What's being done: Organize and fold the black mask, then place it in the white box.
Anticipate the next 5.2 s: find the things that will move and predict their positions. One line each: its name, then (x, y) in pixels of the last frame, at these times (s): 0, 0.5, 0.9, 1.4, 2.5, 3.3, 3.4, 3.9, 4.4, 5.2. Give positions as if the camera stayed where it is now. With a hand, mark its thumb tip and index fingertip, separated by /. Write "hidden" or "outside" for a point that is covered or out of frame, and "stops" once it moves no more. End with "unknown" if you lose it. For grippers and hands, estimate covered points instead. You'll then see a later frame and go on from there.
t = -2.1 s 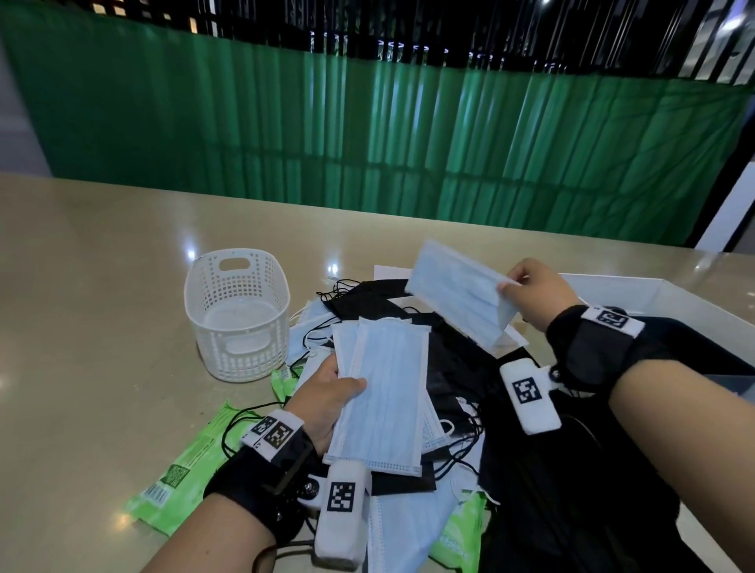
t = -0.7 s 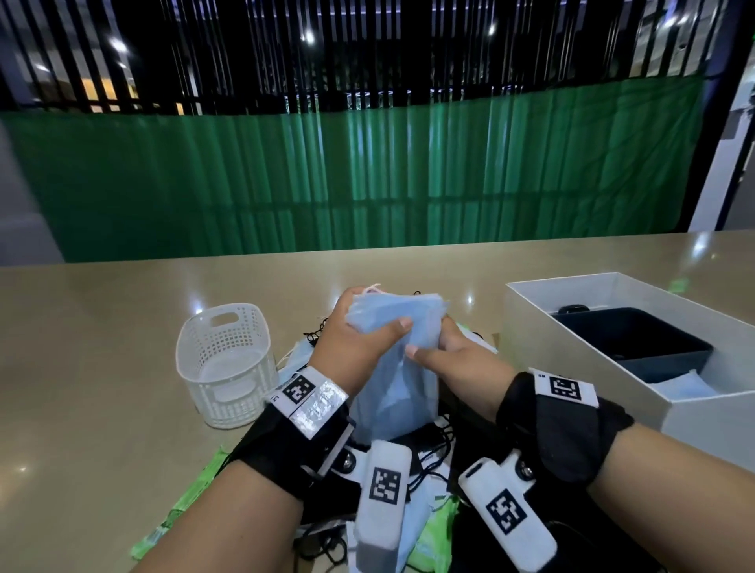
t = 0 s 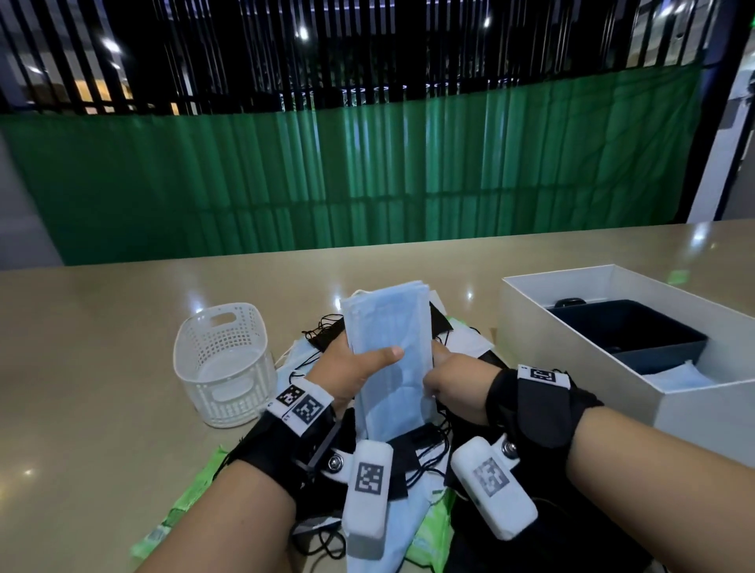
stack of light blue masks: (390, 358) (382, 363) (365, 314) (577, 223) (674, 366) stops
bunch of black masks: (403, 461) (403, 461) (403, 461) (403, 461) (403, 461) (403, 461) (403, 461) (355, 459) (360, 441) (413, 450)
left hand: (409, 352)/(400, 325) (394, 358)/(387, 339) (363, 303)/(372, 300) (567, 293)/(546, 288) (618, 360)/(604, 348) (403, 368)/(399, 379) (380, 365)/(382, 370) (341, 440)/(332, 413) (345, 414)/(335, 407) (397, 406)/(407, 400)
right hand: (423, 394)/(399, 358) (419, 405)/(386, 368) (410, 352)/(416, 345) (653, 207)/(652, 205) (718, 339)/(711, 325) (653, 273)/(634, 278) (596, 293)/(582, 300) (436, 423)/(445, 420) (430, 389)/(439, 395) (454, 375)/(442, 378)

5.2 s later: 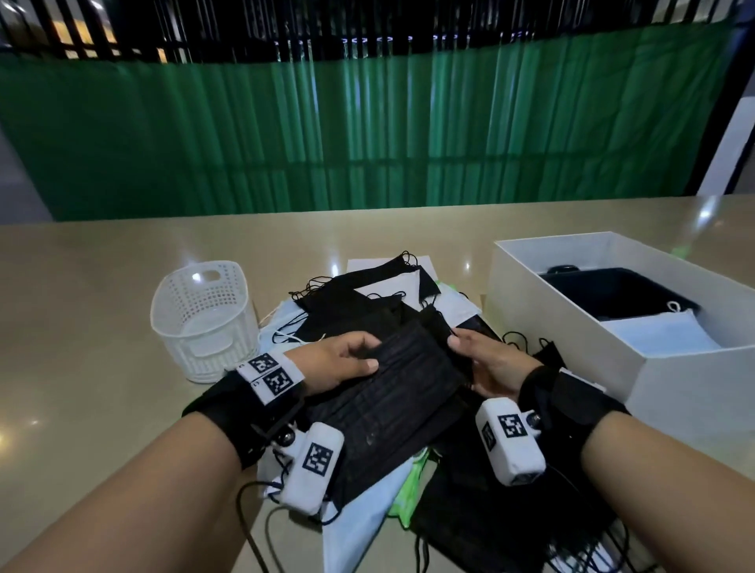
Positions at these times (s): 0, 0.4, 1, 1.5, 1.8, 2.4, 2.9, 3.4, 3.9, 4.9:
bunch of black masks: (387, 408) (393, 414) (364, 386) (348, 368) (351, 371) (360, 392) (345, 375) (341, 325) (386, 304) (616, 266)
left hand: (376, 365)/(385, 359) (369, 407)/(374, 377) (287, 346)/(285, 352) (266, 304)/(267, 305) (271, 307)/(275, 306) (258, 390)/(264, 380) (230, 326)/(224, 338) (213, 278)/(219, 288) (262, 284)/(282, 298) (552, 221)/(561, 237)
right hand: (434, 336)/(424, 340) (448, 358)/(437, 355) (432, 366)/(444, 337) (442, 364)/(439, 342) (420, 393)/(434, 384) (449, 357)/(443, 350) (438, 379)/(424, 369) (453, 307)/(460, 314) (503, 233)/(515, 252) (681, 200)/(677, 210)

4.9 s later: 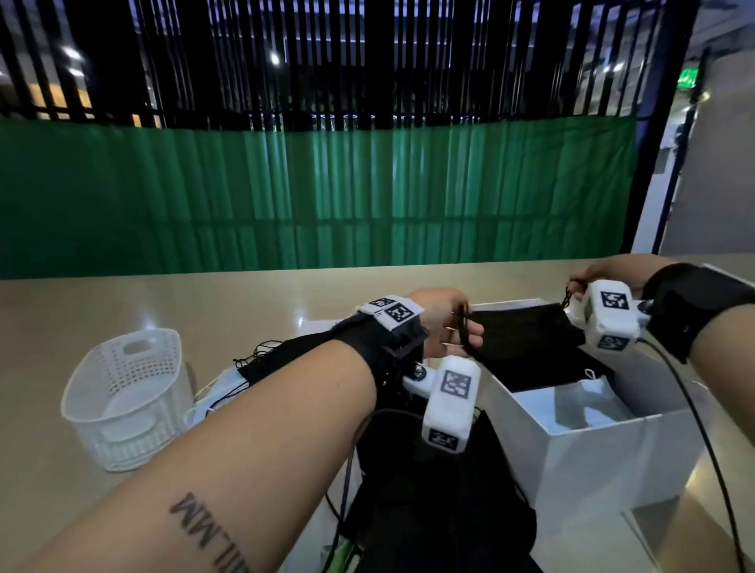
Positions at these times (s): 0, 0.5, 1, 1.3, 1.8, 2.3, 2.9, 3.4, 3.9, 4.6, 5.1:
bunch of black masks: (525, 340) (526, 363) (526, 363) hidden hidden hidden hidden hidden hidden hidden hidden
stack of black masks: (300, 406) (300, 406) (300, 406) (300, 406) (300, 406) (311, 405) (295, 340) (274, 383) (261, 398) (306, 401) (307, 389)
black pleated mask: hidden hidden hidden (364, 407) (364, 407) (364, 407) (364, 407) (365, 385) (357, 307) (325, 349) (321, 384)
left hand: (467, 299)/(475, 315) (485, 331)/(482, 340) (365, 354)/(370, 358) (254, 400)/(253, 405) (264, 394)/(252, 399) (296, 412)/(280, 394) (274, 337)/(276, 337) (268, 379)/(278, 370) (250, 382)/(256, 396) (315, 410)/(332, 386) (315, 381)/(338, 382)
right hand: (581, 277)/(577, 287) (577, 303)/(571, 312) (520, 274)/(513, 284) (425, 333)/(417, 346) (372, 384)/(376, 389) (359, 387)/(369, 385) (366, 400)/(370, 384) (379, 363)/(384, 364) (383, 313)/(382, 319) (354, 339)/(351, 346) (352, 373)/(355, 376)

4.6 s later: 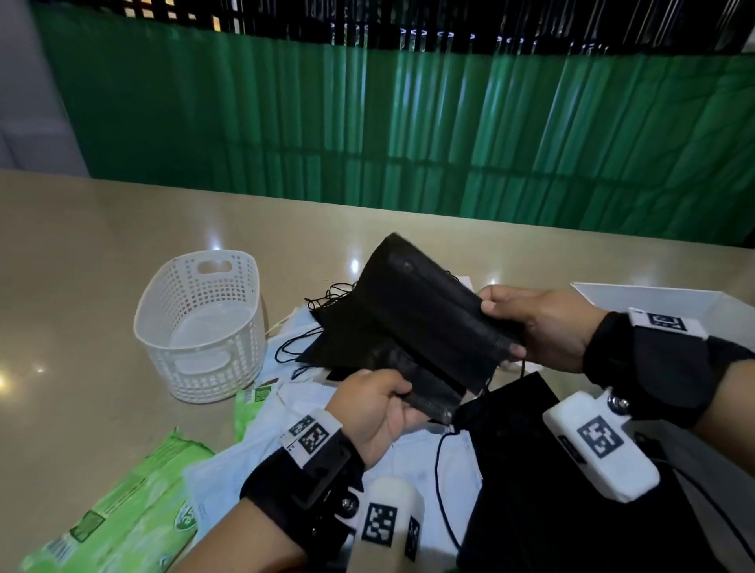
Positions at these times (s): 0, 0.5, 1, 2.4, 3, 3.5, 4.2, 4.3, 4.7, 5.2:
stack of black masks: (407, 376) (408, 361) (428, 379) (356, 373) (361, 380) (384, 376) (389, 371) (389, 371) (376, 377) (405, 383)
black pleated mask: (434, 313) (420, 354) (435, 376) (449, 283) (393, 326) (395, 371) (421, 357) (421, 354) (463, 290) (413, 379)
left hand: (413, 386)/(440, 363) (424, 355)/(444, 358) (419, 367)/(434, 358) (335, 340)/(357, 338) (303, 305)/(359, 306) (362, 341)/(376, 334) (367, 340)/(391, 332) (367, 340)/(392, 335) (337, 323)/(383, 335) (390, 341)/(403, 339)
right hand: (479, 308)/(477, 318) (464, 350)/(466, 355) (456, 385)/(459, 383) (497, 282)/(499, 293) (441, 347)/(446, 347) (442, 372)/(451, 382) (439, 352)/(439, 358) (449, 346)/(444, 353) (476, 286)/(444, 285) (421, 371)/(432, 363)

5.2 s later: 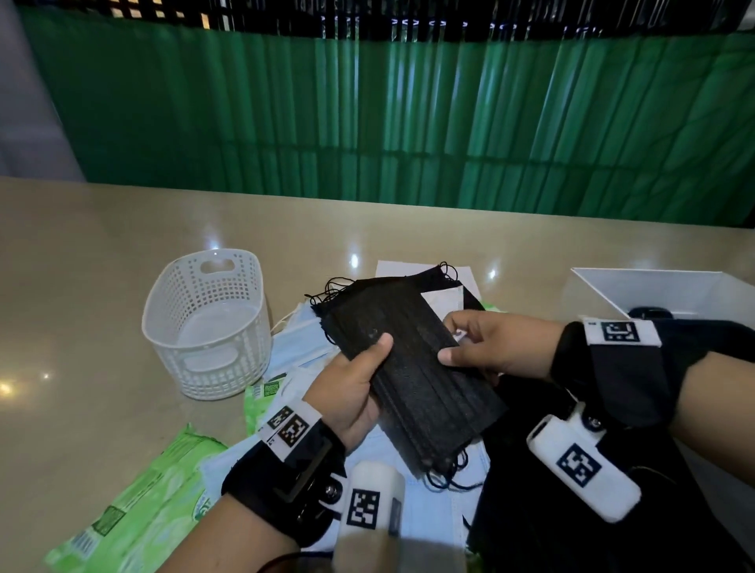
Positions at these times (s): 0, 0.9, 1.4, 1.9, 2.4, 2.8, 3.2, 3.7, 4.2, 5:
stack of black masks: (410, 372) (402, 334) (382, 322) (418, 345) (440, 290) (426, 314) (432, 285) (663, 206) outside outside
left hand: (394, 332)/(407, 330) (351, 330)/(352, 315) (325, 315)/(335, 314) (342, 320)/(364, 314) (313, 324)/(320, 313) (332, 324)/(331, 282) (332, 295)/(340, 267) (507, 219)/(515, 166) (734, 314)/(707, 288) (636, 312)/(634, 305)
right hand: (426, 361)/(437, 352) (474, 317)/(476, 321) (507, 282)/(508, 270) (463, 329)/(470, 332) (499, 265)/(511, 279) (486, 282)/(481, 289) (543, 220)/(537, 203) (730, 176)/outside outside outside

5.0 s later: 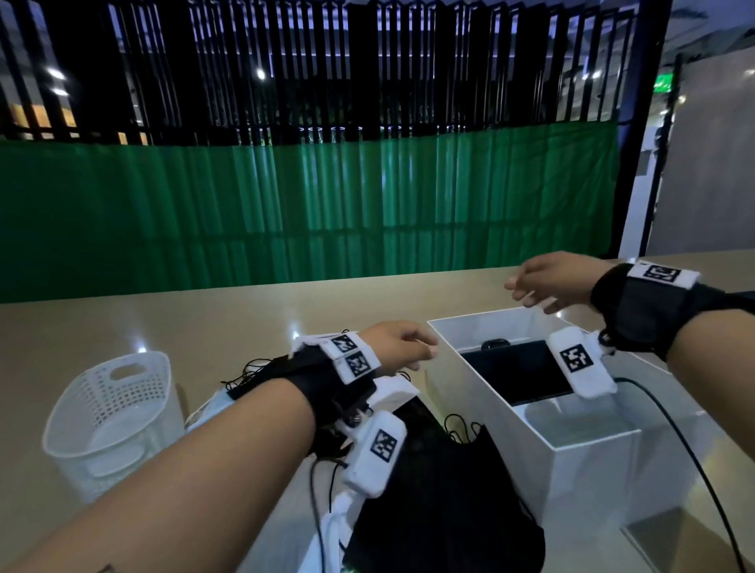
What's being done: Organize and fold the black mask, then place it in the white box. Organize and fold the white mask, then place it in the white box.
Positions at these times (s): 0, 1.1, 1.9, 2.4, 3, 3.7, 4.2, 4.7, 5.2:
light blue mask: hidden outside (335, 393) (364, 380) (434, 332) (373, 438) (382, 410) (395, 360) (409, 384)
bunch of white masks: hidden (237, 541) (275, 529) (206, 407) (312, 437) (264, 472) (264, 472) (264, 472) hidden
light blue mask: hidden hidden hidden hidden outside outside outside (207, 349) (355, 350)
left hand: (437, 349)/(441, 343) (220, 561)/(221, 485) (235, 519)/(239, 474) (192, 339)/(173, 342) (262, 410)/(256, 417) outside (219, 570)/(194, 554) (186, 326)/(185, 317) (325, 342)/(334, 319)
right hand: (509, 282)/(507, 290) (309, 570)/(317, 520) (380, 373)/(391, 370) (390, 359)/(395, 363) (461, 289)/(455, 294) (385, 365)/(395, 352) (383, 339)/(382, 341) (404, 301)/(405, 303) (401, 310)/(392, 313)

